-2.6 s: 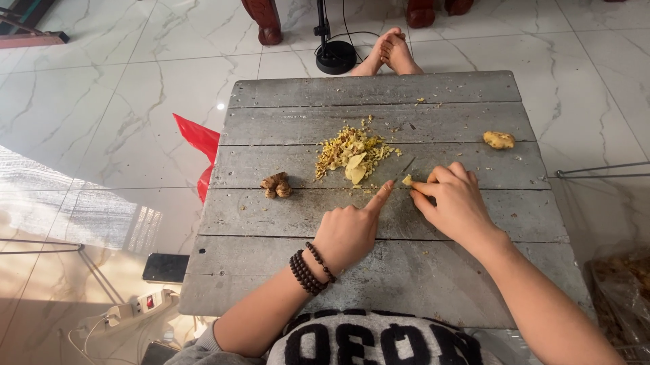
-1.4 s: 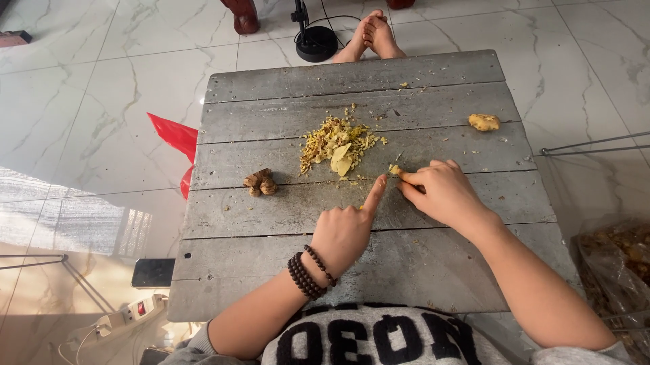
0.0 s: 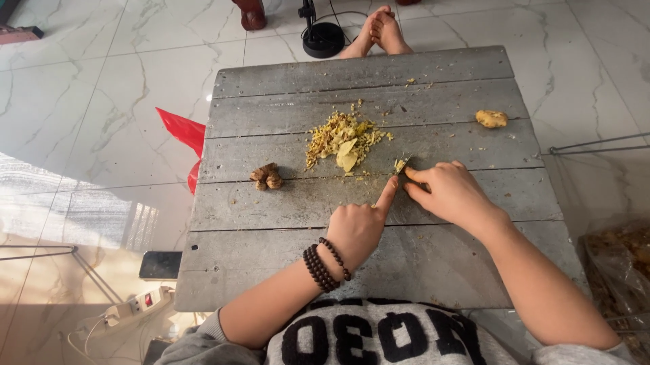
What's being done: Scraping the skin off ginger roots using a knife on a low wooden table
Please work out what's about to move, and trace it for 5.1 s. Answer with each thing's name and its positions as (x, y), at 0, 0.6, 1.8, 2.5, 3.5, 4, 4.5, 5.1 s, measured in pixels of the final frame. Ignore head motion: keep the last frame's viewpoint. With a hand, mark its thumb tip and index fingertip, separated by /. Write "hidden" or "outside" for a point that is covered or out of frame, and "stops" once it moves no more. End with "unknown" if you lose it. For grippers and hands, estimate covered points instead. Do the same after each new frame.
small knife: (399, 173) (397, 174) (376, 166) (376, 167) (388, 170) (396, 174) (386, 172) (395, 175)
left hand: (370, 215)/(394, 178) (364, 218)/(391, 179) (353, 206)/(367, 169) (353, 205)/(365, 169) (361, 212)/(377, 177) (372, 218)/(391, 181) (364, 215)/(381, 175) (366, 221)/(388, 181)
right hand: (411, 186)/(412, 180) (410, 187)/(412, 181) (408, 177)/(406, 168) stops

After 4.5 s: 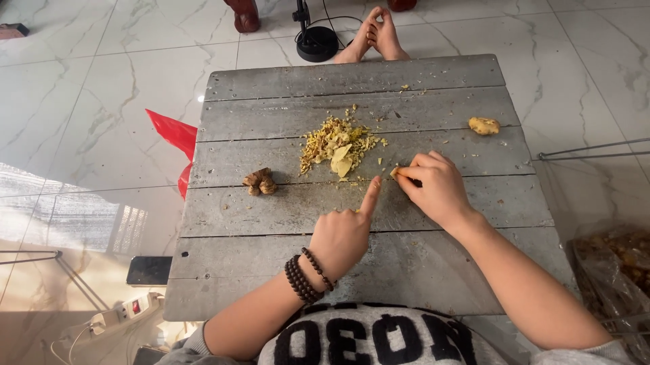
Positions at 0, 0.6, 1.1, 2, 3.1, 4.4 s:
small knife: (379, 175) (388, 178) (388, 181) (387, 178) (366, 169) (368, 169)
small peeled ginger piece: (395, 172) (396, 174) (398, 173) (397, 174) (397, 177) (421, 179)
left hand: (357, 218)/(374, 178) (359, 224)/(381, 184) (355, 224)/(380, 187) (357, 220)/(379, 185) (338, 210)/(361, 171) (350, 211)/(364, 175)
right hand: (399, 176)/(400, 172) (401, 177)/(400, 174) (401, 177)/(402, 176) (401, 179)/(400, 175) (403, 177)/(402, 175) (421, 187)/(416, 181)

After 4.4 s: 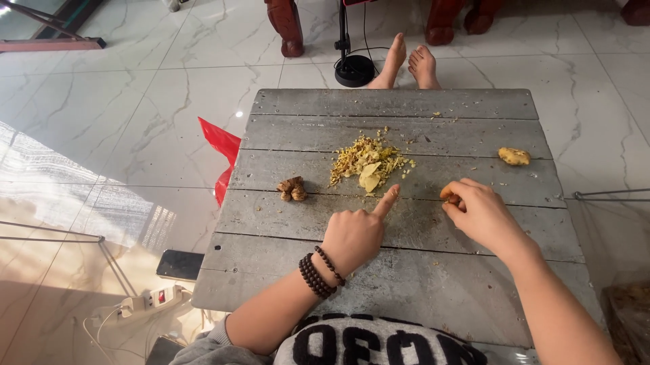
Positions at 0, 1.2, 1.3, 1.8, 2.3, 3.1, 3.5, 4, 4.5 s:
small knife: (399, 184) (410, 185) (412, 188) (415, 192) (415, 195) (418, 195) (408, 185) (420, 192) (418, 196)
small peeled ginger piece: (451, 199) (424, 195) stops
left hand: (378, 222)/(395, 189) (382, 222)/(403, 190) (384, 226)/(406, 192) (388, 231)/(409, 198) (384, 234)/(407, 203) (387, 233)/(412, 201) (378, 223)/(399, 191) (391, 227)/(411, 198) (386, 233)/(410, 203)
right hand: (451, 206)/(445, 200) (433, 195)/(431, 191) (435, 193)/(432, 190) (429, 194)/(430, 192) stops

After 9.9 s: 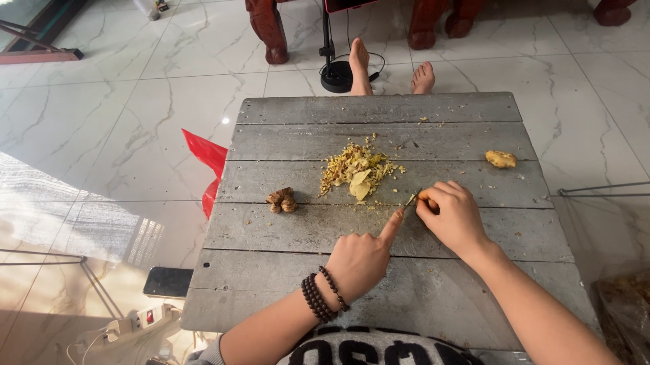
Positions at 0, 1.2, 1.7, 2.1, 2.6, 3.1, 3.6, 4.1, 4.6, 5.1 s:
small knife: (405, 207) (404, 208) (403, 210) (405, 209) (403, 210) (391, 201) (400, 205) (386, 183) (391, 191) (393, 194)
small peeled ginger piece: (416, 199) (415, 199) (416, 200) (414, 199) (416, 198) (426, 196) (437, 210) (440, 199) (429, 203) (424, 207)
left hand: (382, 242)/(396, 206) (380, 249)/(397, 209) (386, 246)/(391, 206) (386, 245)/(393, 206) (384, 240)/(392, 204) (370, 237)/(383, 203) (382, 230)/(394, 204) (375, 214)/(379, 185) (376, 221)/(383, 194) (378, 222)/(385, 191)
right hand: (422, 204)/(422, 203) (420, 202)/(420, 200) (422, 205)/(421, 205) (421, 203)/(421, 207) (423, 203)/(423, 206) (428, 195)/(427, 194) (449, 187)/(446, 179) (446, 201)/(444, 204) (439, 207)/(428, 200) (432, 207)/(423, 202)

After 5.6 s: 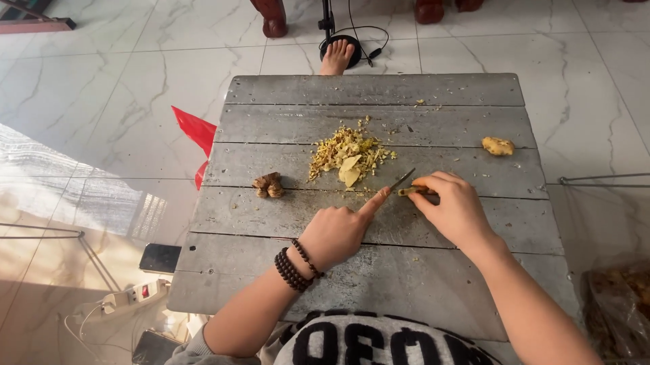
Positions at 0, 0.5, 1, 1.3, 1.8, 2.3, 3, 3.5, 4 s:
small knife: (394, 186) (403, 188) (398, 187) (391, 184) (381, 179) (387, 181) (379, 174) (380, 172) (385, 175)
small peeled ginger piece: (406, 192) (403, 190) (399, 189) (396, 189) (388, 188) (392, 196) (394, 195) (399, 187) (404, 182)
left hand: (369, 218)/(387, 189) (373, 228)/(396, 196) (371, 223)/(389, 194) (367, 219)/(382, 194) (358, 218)/(374, 187) (365, 216)/(380, 186) (357, 211)/(373, 179) stops
right hand: (416, 196)/(416, 185) (413, 195)/(411, 188) (407, 194)/(407, 193) (403, 192)/(404, 191) (393, 194)/(394, 182) (413, 179)/(413, 180) (396, 192)/(396, 192) (404, 188)/(405, 179) (401, 184)/(400, 178)

